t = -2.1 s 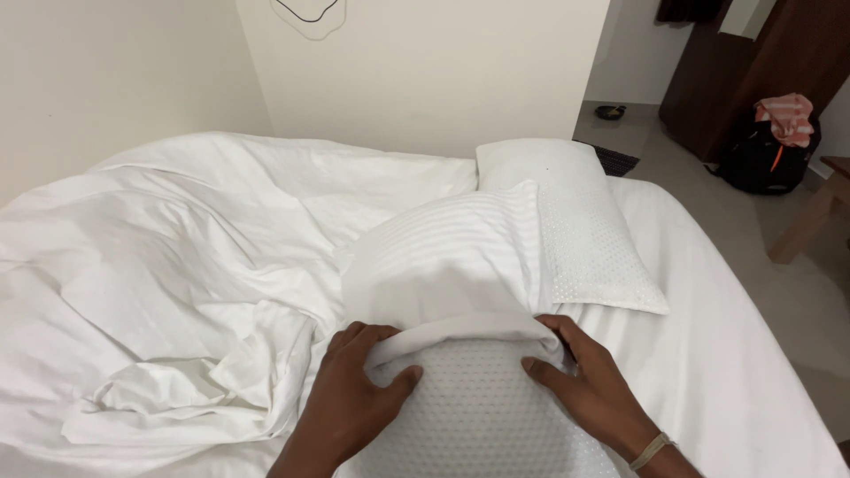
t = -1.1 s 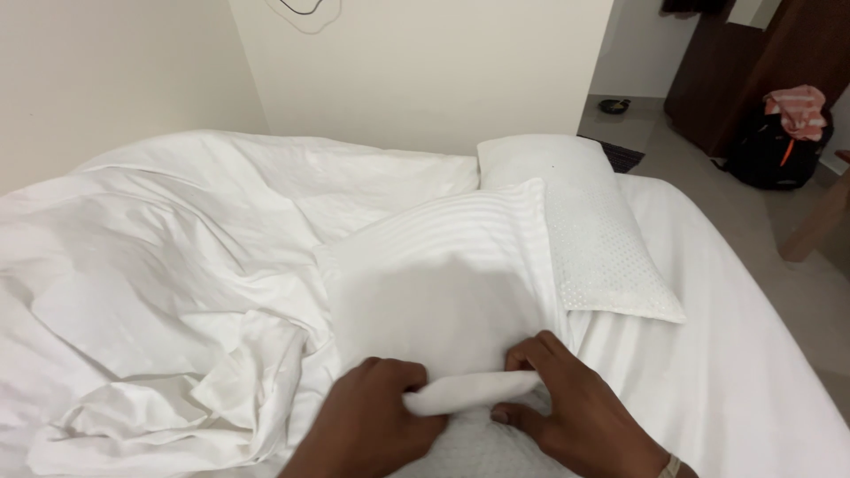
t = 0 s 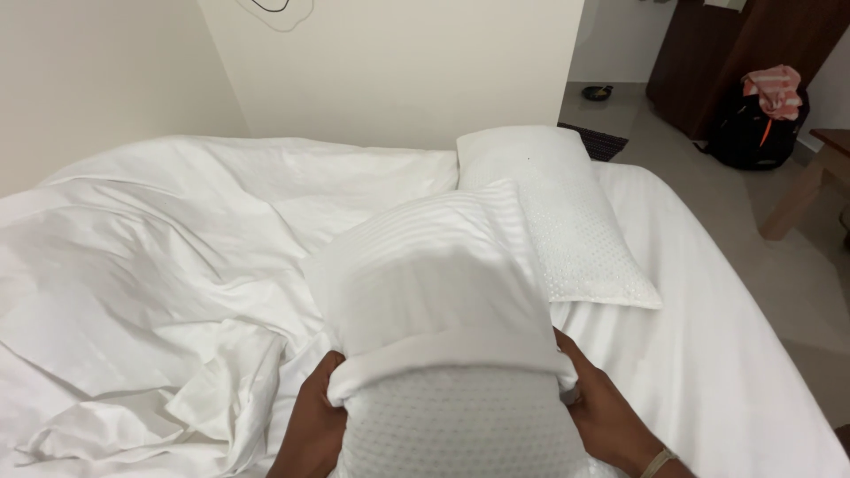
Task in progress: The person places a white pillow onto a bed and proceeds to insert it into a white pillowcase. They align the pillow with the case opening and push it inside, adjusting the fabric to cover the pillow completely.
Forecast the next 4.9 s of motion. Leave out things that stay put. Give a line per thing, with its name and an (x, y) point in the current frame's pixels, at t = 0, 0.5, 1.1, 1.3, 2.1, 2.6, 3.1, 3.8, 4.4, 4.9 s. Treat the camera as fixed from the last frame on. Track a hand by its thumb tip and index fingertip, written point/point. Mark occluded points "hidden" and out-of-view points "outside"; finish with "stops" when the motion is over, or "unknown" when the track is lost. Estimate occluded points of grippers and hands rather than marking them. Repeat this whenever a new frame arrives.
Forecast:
white dotted pillow: (458, 422) (454, 409) (464, 384) (462, 391) (467, 418) (471, 426) (466, 430) (457, 374) (461, 391) (465, 405)
white striped pillowcase: (436, 285) (433, 280) (453, 248) (445, 257) (429, 267) (435, 274) (434, 279) (444, 237) (441, 254) (438, 267)
left hand: (357, 404)/(366, 374) (339, 437)/(336, 402) (388, 355)/(364, 308) (372, 349)/(355, 311) (413, 382)/(404, 355) (391, 391)/(372, 375) (322, 426)/(337, 401) (403, 468)/(387, 424) unknown
right hand: (532, 401)/(541, 323) (531, 376)/(543, 339) (534, 341)/(562, 285) (542, 339)/(558, 303) (491, 374)/(508, 350) (530, 370)/(532, 355) (551, 373)/(547, 362) (535, 341)/(537, 306) unknown

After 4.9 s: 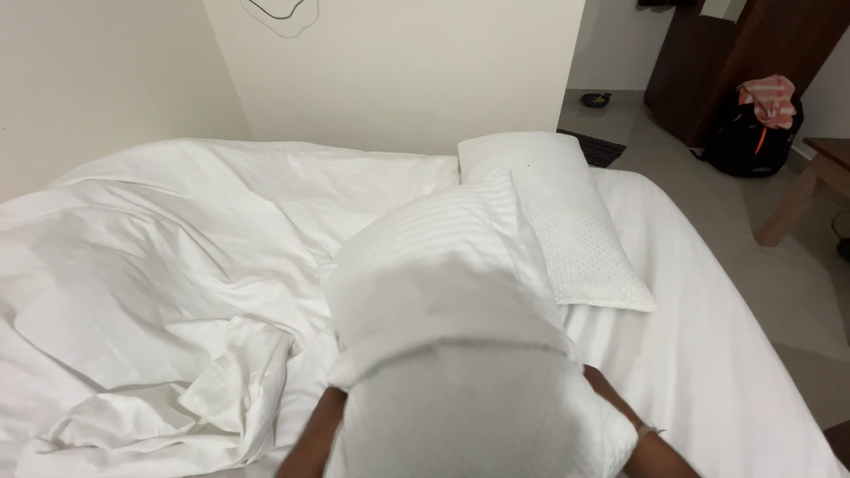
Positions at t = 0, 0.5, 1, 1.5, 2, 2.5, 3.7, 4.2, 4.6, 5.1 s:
white dotted pillow: (471, 409) (484, 430) (473, 438) (484, 463) outside (482, 468) (466, 412) (478, 444) (475, 452) (472, 445)
white striped pillowcase: (445, 272) (448, 280) (441, 284) (444, 306) (440, 313) (444, 310) (444, 270) (440, 288) (440, 289) (446, 291)
left hand: (380, 402)/(380, 372) (379, 409)/(350, 352) (413, 414)/(407, 371) (423, 448)/(408, 432) outside/(424, 460) unknown
right hand: (561, 409)/(551, 403) (591, 385)/(583, 360) (515, 393)/(519, 362) (529, 427)/(532, 413) (502, 448)/(511, 420) (571, 417)/(565, 401) (535, 368)/(533, 333) (502, 409)/(512, 397) (501, 416)/(508, 404) (567, 409)/(552, 391)

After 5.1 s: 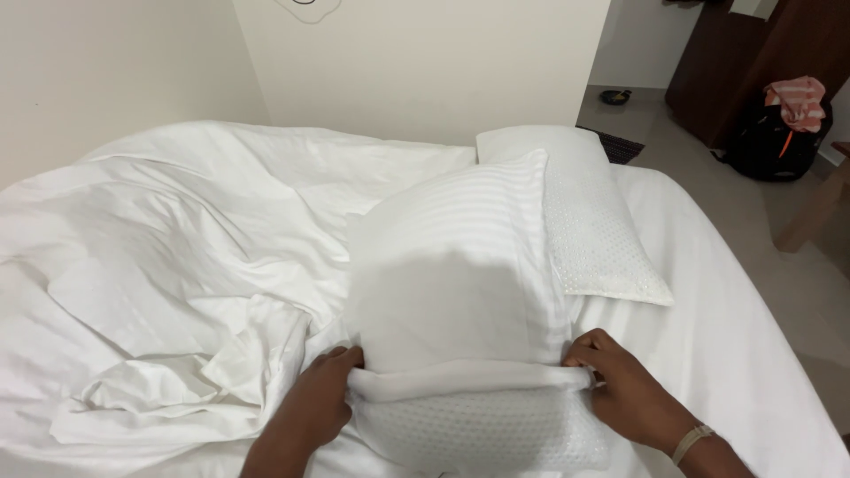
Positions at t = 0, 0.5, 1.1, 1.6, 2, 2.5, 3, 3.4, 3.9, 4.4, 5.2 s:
white dotted pillow: (478, 428) (479, 371) (468, 349) (485, 406) (482, 409) (489, 436) (486, 461) (481, 473) (467, 395) (467, 428) (477, 457)
white striped pillowcase: (458, 279) (463, 247) (460, 235) (463, 261) (457, 259) (457, 289) (465, 300) (461, 314) (465, 277) (470, 292) (461, 304)
left hand: (337, 407)/(363, 363) (383, 355)/(375, 320) (387, 333)/(368, 306) (359, 381)/(356, 350) (402, 403)/(385, 354) (443, 433)/(416, 415) (416, 471)/(387, 436) outside/(370, 406) (385, 371)/(383, 336) (373, 422)/(363, 385) (424, 445)/(429, 417)
right hand: (572, 397)/(558, 380) (551, 363)/(556, 332) (557, 348)/(559, 316) (599, 361)/(586, 352) (572, 383)/(570, 375) (529, 424)/(530, 415) (532, 444)/(548, 440) outside/(561, 427) (534, 378)/(557, 364) (572, 433)/(598, 432) (530, 451)/(523, 426)

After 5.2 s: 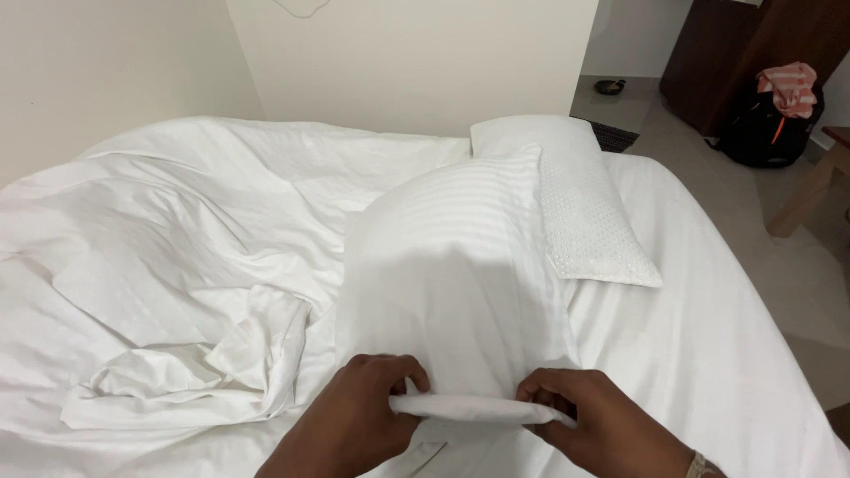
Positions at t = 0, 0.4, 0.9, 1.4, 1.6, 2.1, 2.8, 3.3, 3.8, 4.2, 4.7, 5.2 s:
white dotted pillow: (471, 430) (470, 392) (469, 348) (468, 309) (467, 320) (490, 321) (482, 430) hidden hidden hidden hidden hidden
white striped pillowcase: (454, 285) (454, 301) (446, 294) (458, 238) (458, 243) (471, 242) (456, 292) (453, 313) (457, 311) (481, 255) (506, 245) (519, 269)
left hand: (421, 419)/(425, 393) (373, 459)/(381, 443) (377, 431)/(374, 396) (386, 297)/(367, 300) (380, 302)/(365, 327) (381, 297)/(374, 278) (389, 427)/(379, 386) (333, 463)/(322, 465) (379, 406)/(335, 387) (362, 291)/(343, 287) (335, 337)/(357, 265) (368, 327)/(357, 241)
right hand: (523, 424)/(516, 401) (532, 465)/(544, 449) (544, 441)/(548, 400) (557, 311)/(569, 301) (558, 314)/(553, 317) (590, 321)/(582, 326) (577, 434)/(559, 357) (580, 463)/(603, 454) (564, 395)/(596, 383) (610, 322)/(596, 314) (669, 299)/(639, 256) (684, 295)/(628, 286)

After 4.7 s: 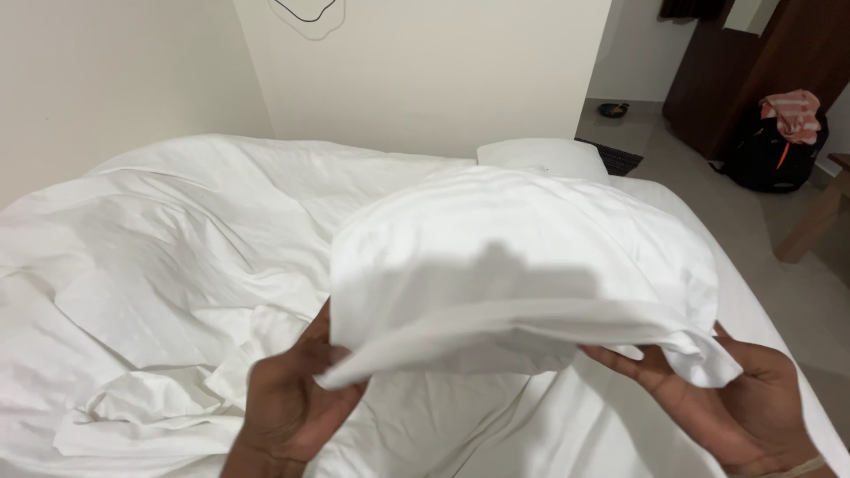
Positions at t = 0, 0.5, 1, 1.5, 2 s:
white striped pillowcase: (518, 272) (532, 297) (486, 334) (485, 310) (480, 341)
left hand: (343, 365)/(366, 288) (378, 356)/(367, 264) (337, 433)/(364, 379) (317, 435)/(354, 391) (339, 455)/(333, 454)
right hand: (686, 333)/(653, 285) (702, 329)/(642, 315) (663, 393)/(647, 365) (706, 348)/(713, 317) (672, 398)/(651, 405)

